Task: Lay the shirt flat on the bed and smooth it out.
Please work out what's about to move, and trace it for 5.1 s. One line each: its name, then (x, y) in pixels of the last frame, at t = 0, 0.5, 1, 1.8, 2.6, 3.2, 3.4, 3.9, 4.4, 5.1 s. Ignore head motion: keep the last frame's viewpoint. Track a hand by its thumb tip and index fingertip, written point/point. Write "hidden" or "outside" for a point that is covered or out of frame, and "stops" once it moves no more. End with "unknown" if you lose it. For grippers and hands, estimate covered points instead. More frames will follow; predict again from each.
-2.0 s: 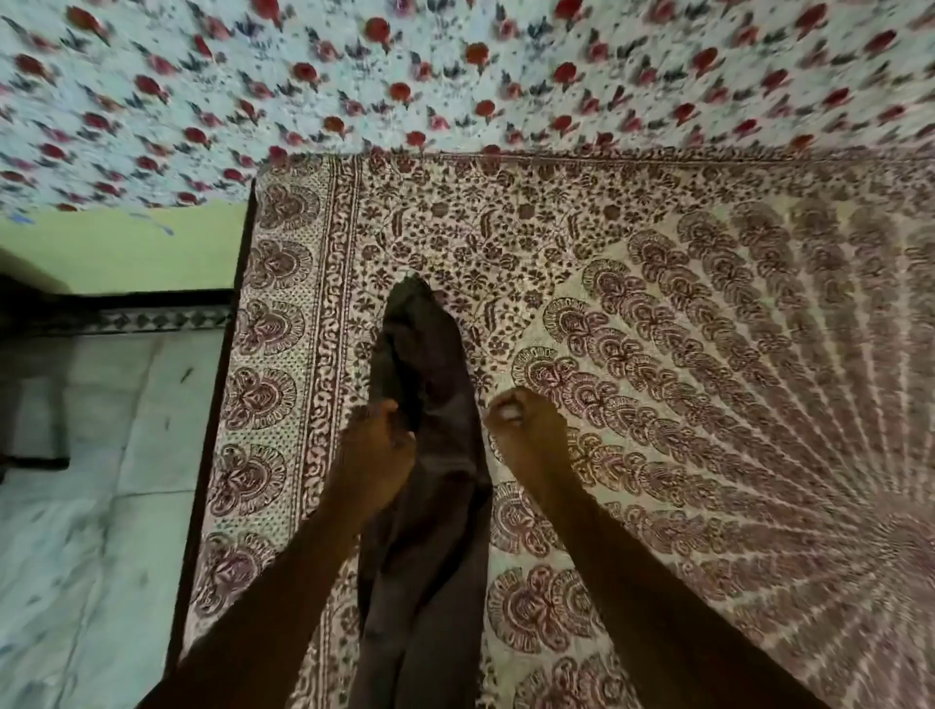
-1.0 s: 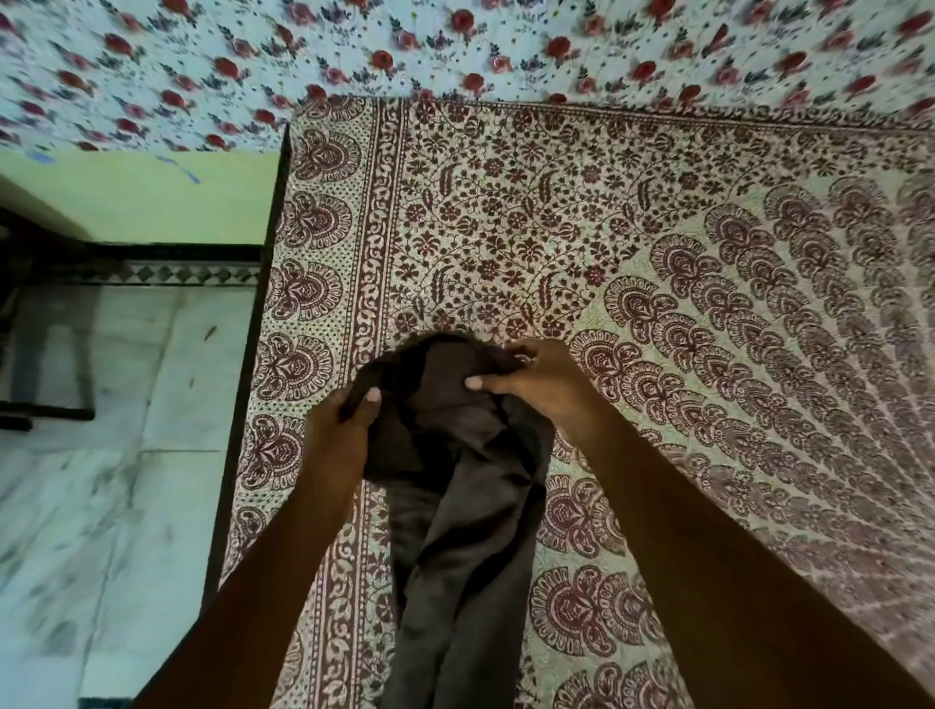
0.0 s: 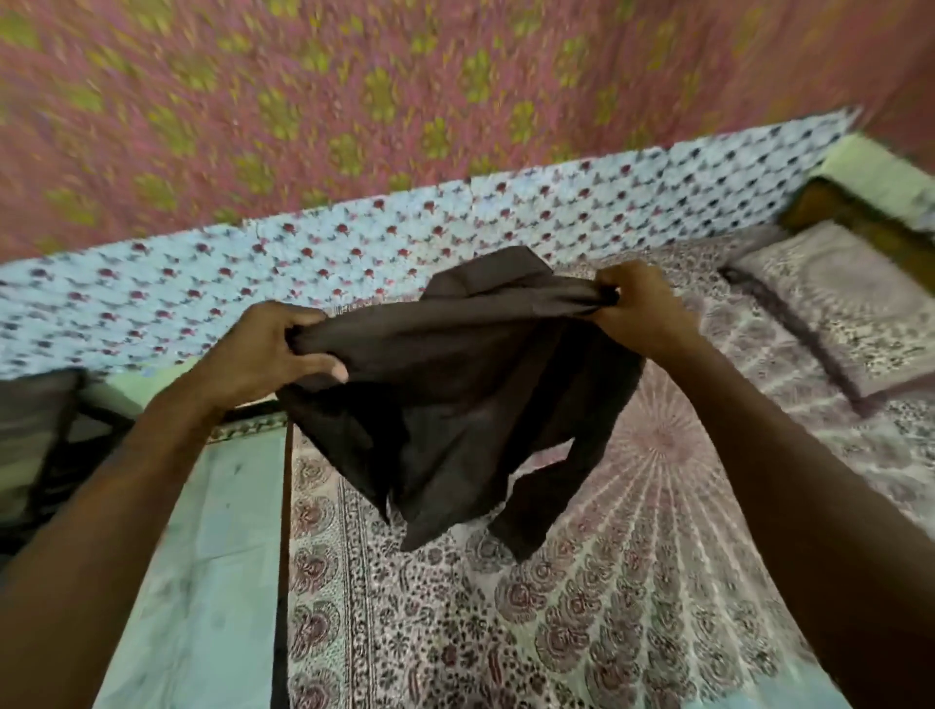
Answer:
dark brown long-sleeved shirt: (460, 395) (623, 404) (750, 549) (724, 471) (617, 419) (576, 434) (572, 437) (559, 412) stops
left hand: (346, 377)/(340, 365) (403, 297)/(402, 321) (631, 620)/(609, 596) (532, 405)/(526, 380) (498, 381)/(494, 373) (500, 388)/(490, 383) (496, 386)/(493, 390) (473, 343)/(468, 344) (526, 364)/(515, 358) (536, 407)/(520, 389)
right hand: (576, 314)/(604, 316) (770, 388)/(801, 381) outside/(918, 452) (860, 344)/(847, 328) (675, 336)/(666, 322) (613, 363)/(599, 344) (597, 369)/(592, 356) (599, 331)/(597, 324) (565, 362)/(562, 349) (556, 387)/(555, 370)

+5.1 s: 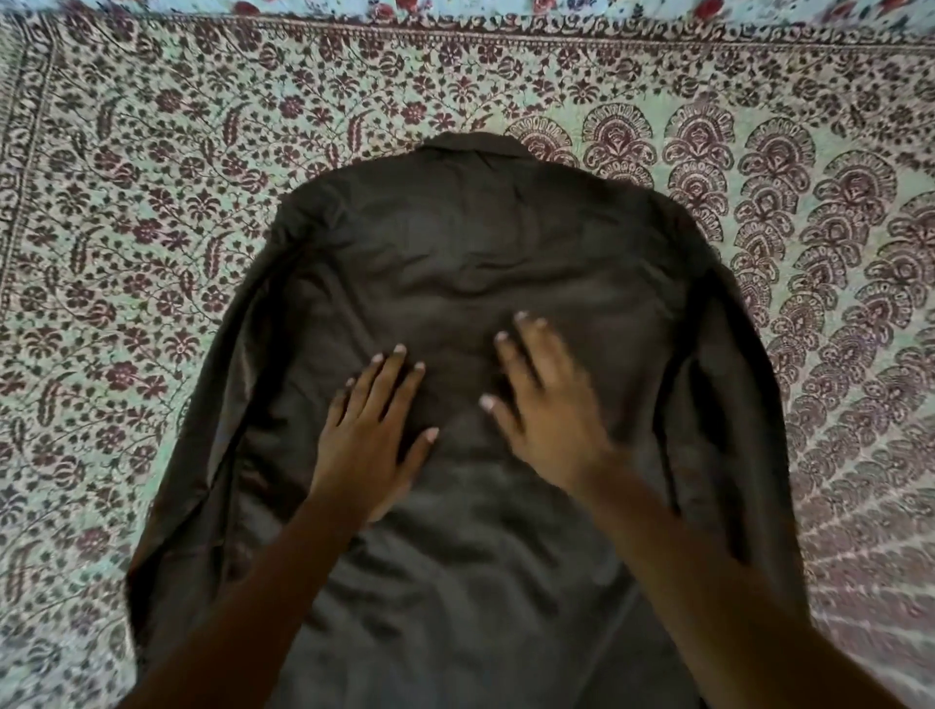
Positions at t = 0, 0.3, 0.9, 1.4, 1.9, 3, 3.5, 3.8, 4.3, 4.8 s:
dark brown long-sleeved shirt: (467, 460) (475, 460) (473, 494) (477, 532) (474, 563) (462, 560) stops
left hand: (427, 429)/(409, 368) (354, 464)/(302, 417) (392, 680)/(346, 617) outside outside outside outside outside outside outside
right hand: (492, 395)/(510, 340) (610, 408)/(667, 367) (596, 594)/(650, 541) outside outside outside outside outside outside/(522, 676) outside

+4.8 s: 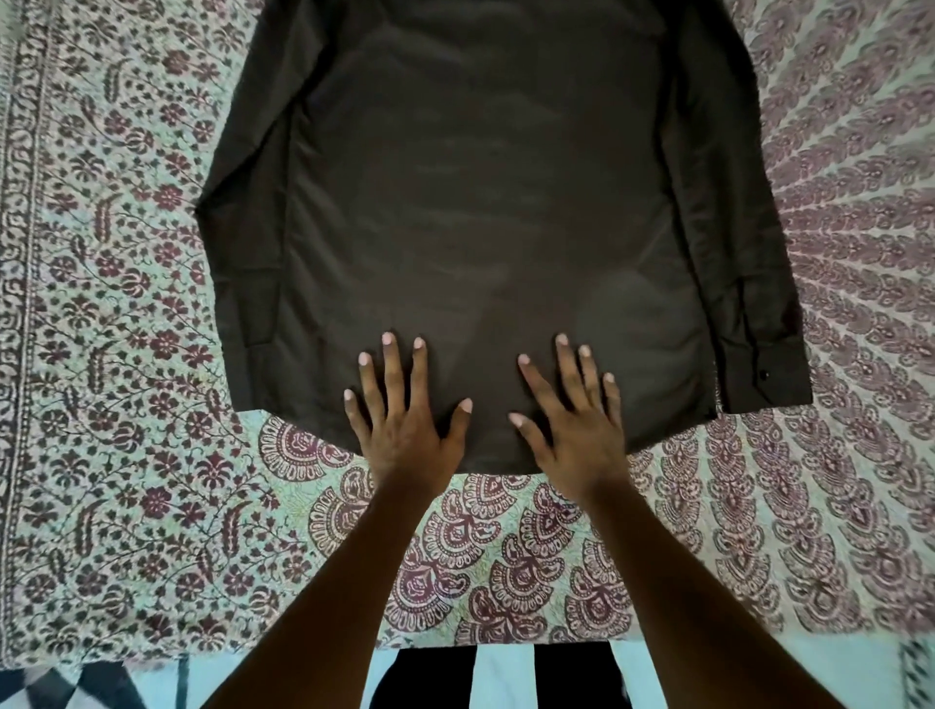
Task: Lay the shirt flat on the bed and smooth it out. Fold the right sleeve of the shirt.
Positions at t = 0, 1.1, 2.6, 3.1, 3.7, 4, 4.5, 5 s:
dark brown long-sleeved shirt: (489, 197) (509, 171) outside (704, 22) (553, 70) stops
left hand: (465, 400)/(413, 344) (691, 336)/(680, 239) (794, 24)/outside (812, 30)/outside (664, 28)/outside (653, 30)/outside (659, 28)/outside (679, 22)/outside
right hand: (519, 414)/(533, 357) (755, 310)/(799, 318) outside outside outside outside outside (847, 40)/(872, 11)

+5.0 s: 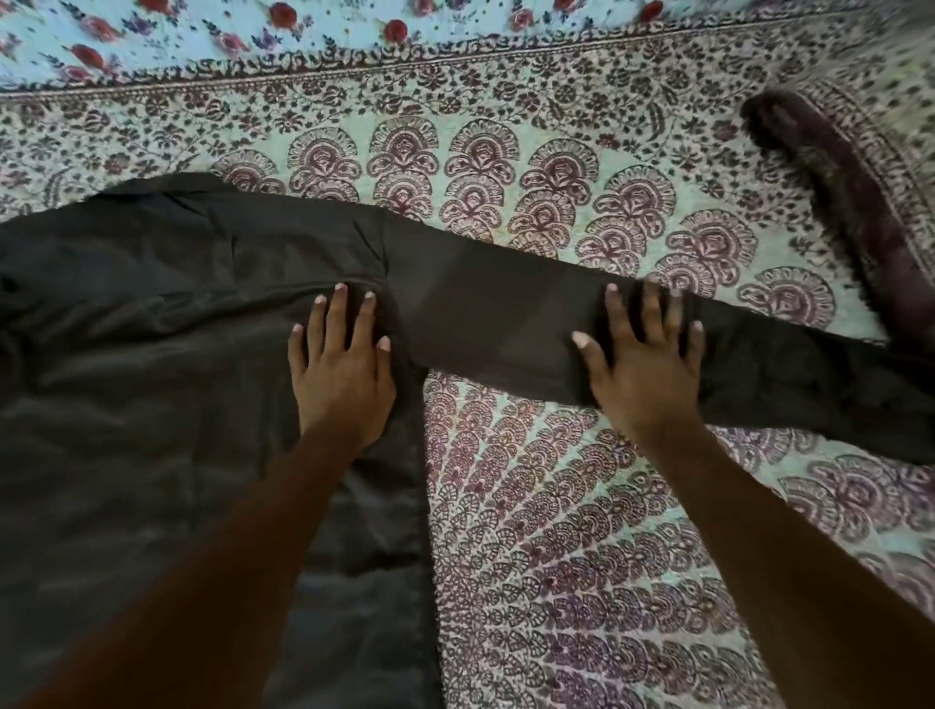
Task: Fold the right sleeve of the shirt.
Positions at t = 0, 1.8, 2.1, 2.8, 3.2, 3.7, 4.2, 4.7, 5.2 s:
dark brown long-sleeved shirt: (197, 446) hidden (142, 584) stops
left hand: (380, 340)/(364, 299) (595, 380)/(569, 308) (591, 379)/(568, 306) (459, 400)/(450, 342) (374, 588)/(335, 521) (275, 598)/(234, 527) outside/(226, 701) outside/(224, 707) outside

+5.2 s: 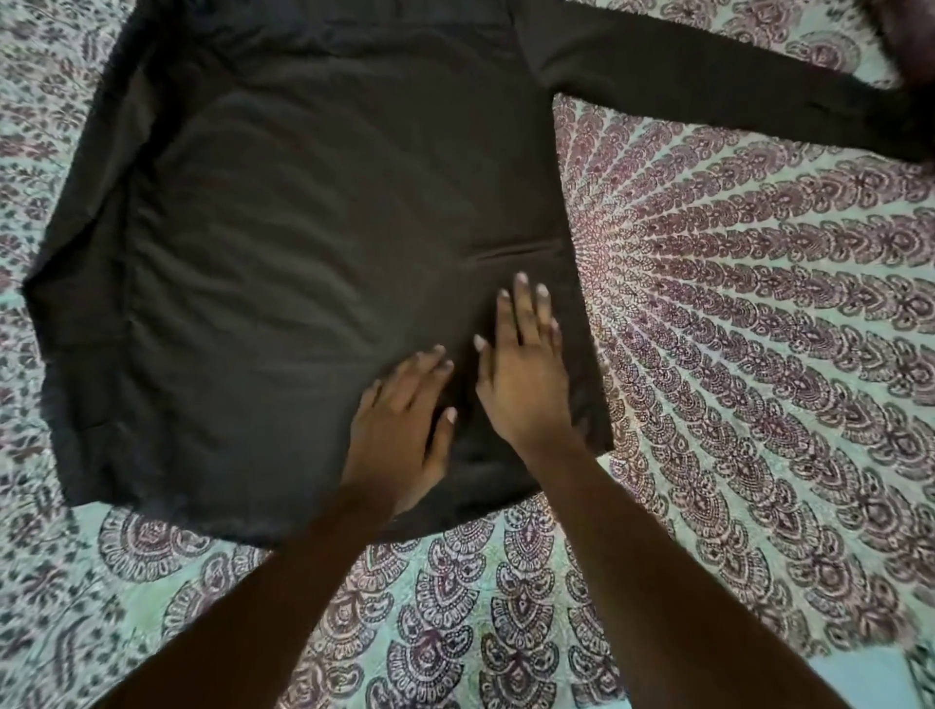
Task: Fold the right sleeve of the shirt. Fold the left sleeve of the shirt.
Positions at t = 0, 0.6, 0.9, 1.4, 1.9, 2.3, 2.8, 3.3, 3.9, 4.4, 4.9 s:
dark brown long-sleeved shirt: (351, 227) (351, 227) (351, 227) (351, 227) (351, 227) (351, 227) (351, 227) (351, 227) (367, 226) (314, 211) (287, 188)
left hand: (449, 411)/(445, 361) (382, 383)/(363, 316) (381, 383)/(364, 314) (381, 383)/(363, 315) (366, 472)/(342, 405) (207, 476)/(179, 417) (133, 438)/(144, 390) (101, 320)/(122, 277) (73, 312)/(39, 306) outside outside
right hand: (484, 338)/(511, 297) (493, 321)/(568, 315) (461, 262)/(508, 230) (418, 269)/(455, 224) (477, 396)/(545, 353) (311, 504)/(296, 438) (205, 530)/(180, 469) (177, 435)/(158, 384) (185, 272)/(197, 252) outside outside

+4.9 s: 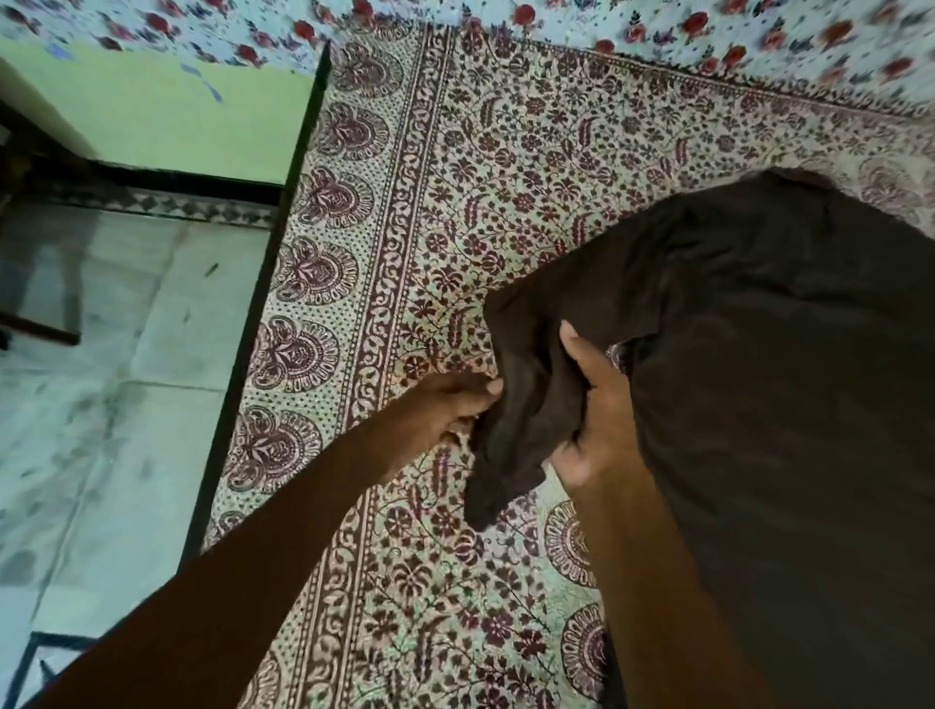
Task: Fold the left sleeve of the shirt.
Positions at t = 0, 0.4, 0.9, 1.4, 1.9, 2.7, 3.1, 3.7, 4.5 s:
dark brown long-sleeved shirt: (804, 446) (780, 430) (720, 395) (722, 369) (800, 416) stops
left hand: (507, 393)/(507, 405) (376, 296)/(344, 313) (285, 292)/(270, 269) (315, 309)/(296, 268) (325, 312)/(310, 268) (578, 287)/(577, 247) (649, 226)/(647, 206) (702, 223)/(711, 213) (533, 296)/(526, 252)
right hand: (555, 332)/(510, 334) (462, 346)/(466, 336) (409, 325)/(413, 323) (443, 289)/(489, 254) (419, 279)/(440, 240) (605, 293)/(634, 260) (697, 287)/(718, 263) (718, 285)/(721, 263) (627, 276)/(663, 245)

